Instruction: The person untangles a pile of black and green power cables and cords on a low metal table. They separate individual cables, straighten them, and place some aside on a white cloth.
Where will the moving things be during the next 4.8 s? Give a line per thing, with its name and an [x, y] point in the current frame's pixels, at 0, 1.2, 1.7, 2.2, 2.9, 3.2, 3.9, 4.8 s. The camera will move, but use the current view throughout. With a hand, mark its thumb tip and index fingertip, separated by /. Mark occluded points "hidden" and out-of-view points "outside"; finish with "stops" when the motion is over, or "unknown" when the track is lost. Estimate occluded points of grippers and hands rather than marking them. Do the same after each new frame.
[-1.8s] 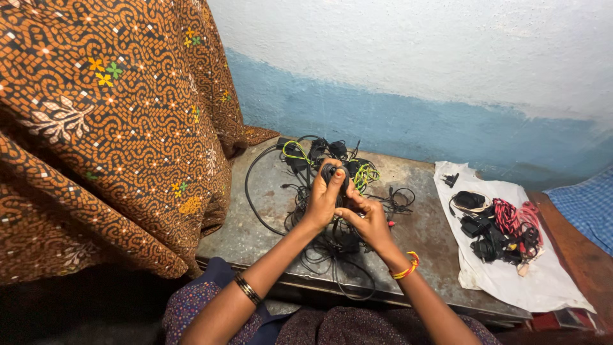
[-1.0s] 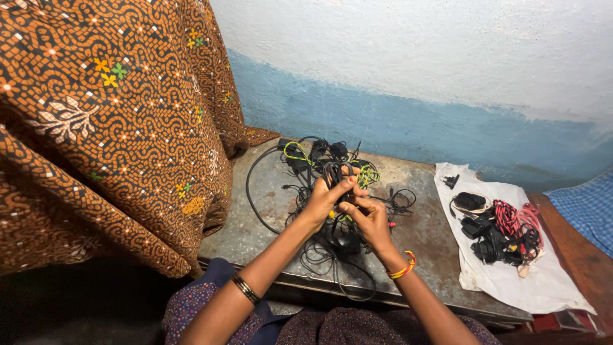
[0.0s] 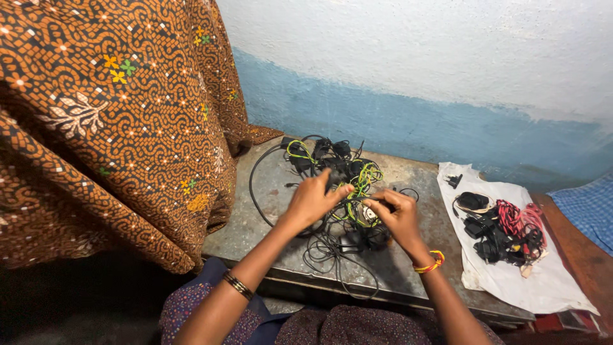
coiled black AV cable with yellow, red and white plugs: [321, 189] [285, 167] [255, 160] [274, 160] [335, 194] [350, 209] [299, 170] [317, 185]
left hand: [351, 188]/[331, 182] [268, 138]/[279, 151] [237, 135]/[251, 142] [266, 138]/[278, 152] [357, 204]/[350, 196] [368, 223]/[357, 224] [294, 145]/[306, 159] [339, 198]/[323, 172]
right hand: [369, 202]/[370, 200] [349, 220]/[356, 219] [370, 220]/[373, 198] [345, 214]/[342, 209] [389, 191]/[388, 192] [389, 189]/[389, 190] [350, 208]/[358, 219] [379, 195]/[374, 201]

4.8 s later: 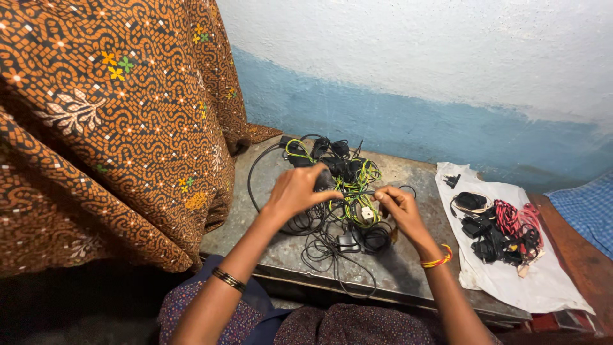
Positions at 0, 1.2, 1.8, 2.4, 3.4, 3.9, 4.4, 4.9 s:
coiled black AV cable with yellow, red and white plugs: [318, 184] [315, 181] [326, 188] [349, 201] [347, 218] [355, 202] [338, 201] [342, 205]
left hand: [340, 197]/[324, 171] [333, 171]/[332, 179] [345, 184]/[339, 192] [352, 214]/[352, 191] [337, 221]/[368, 178] [367, 208]/[366, 178] [350, 187]/[352, 195] [354, 193]/[356, 201]
right hand: [380, 195]/[374, 201] [342, 223]/[348, 222] [359, 218]/[365, 217] [364, 216]/[370, 210] [357, 215]/[360, 210] [371, 200]/[367, 193] [362, 231]/[352, 204] [356, 226]/[353, 214]

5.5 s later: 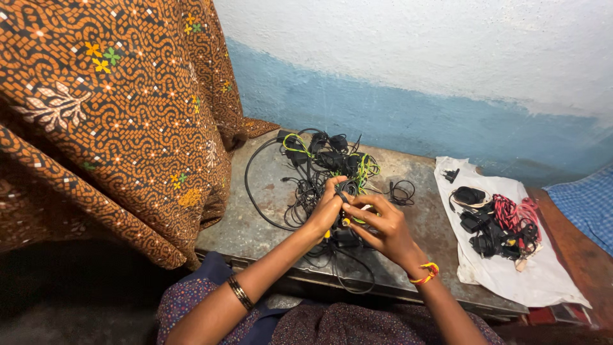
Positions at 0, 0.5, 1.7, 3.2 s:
right hand: [351, 225]/[344, 206] [347, 222]/[342, 206] [350, 218]/[360, 213] [361, 211]/[362, 203]

